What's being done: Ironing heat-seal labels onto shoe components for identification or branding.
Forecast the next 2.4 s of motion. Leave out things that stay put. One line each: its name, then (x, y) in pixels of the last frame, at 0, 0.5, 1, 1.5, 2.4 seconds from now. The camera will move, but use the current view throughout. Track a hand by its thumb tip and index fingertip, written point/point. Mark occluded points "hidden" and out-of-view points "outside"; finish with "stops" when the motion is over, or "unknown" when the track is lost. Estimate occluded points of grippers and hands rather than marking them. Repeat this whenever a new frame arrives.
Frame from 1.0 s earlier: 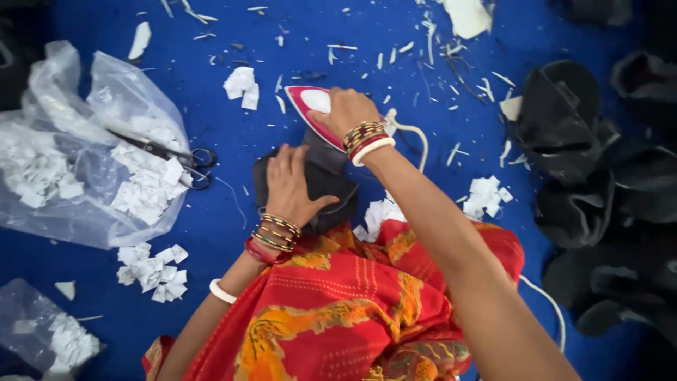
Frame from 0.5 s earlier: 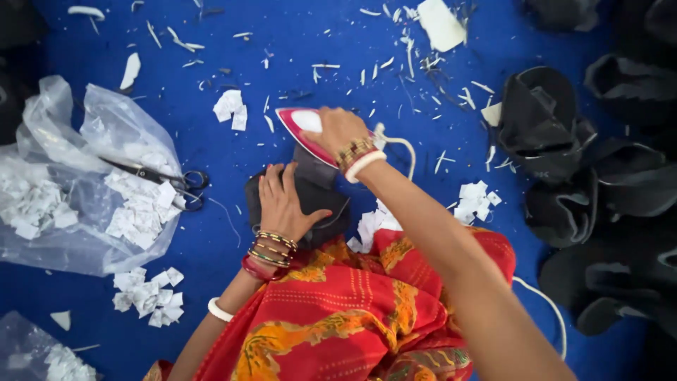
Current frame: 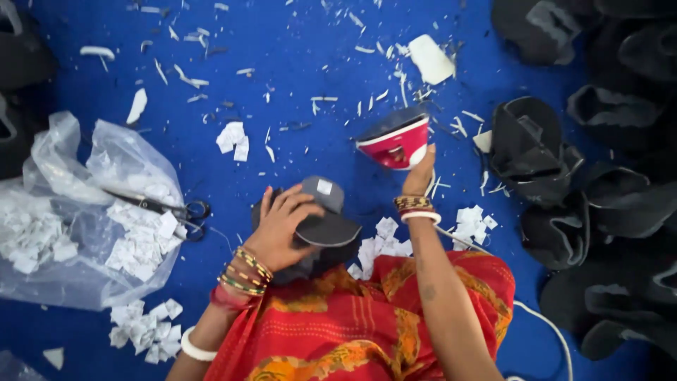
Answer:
pink and white iron: (396, 142) (387, 127) stops
black fabric shoe upper: (529, 143) (529, 143) (529, 143) (521, 129) (292, 202)
left hand: (320, 255)/(314, 208) (295, 219)/(292, 197) (222, 186)/(225, 155) (248, 192)/(259, 175) (282, 226)/(275, 196)
right hand: (433, 145)/(414, 135) (355, 240)/(342, 223) (387, 51)/(399, 52) (498, 148)/(533, 130) (289, 252)/(292, 199)

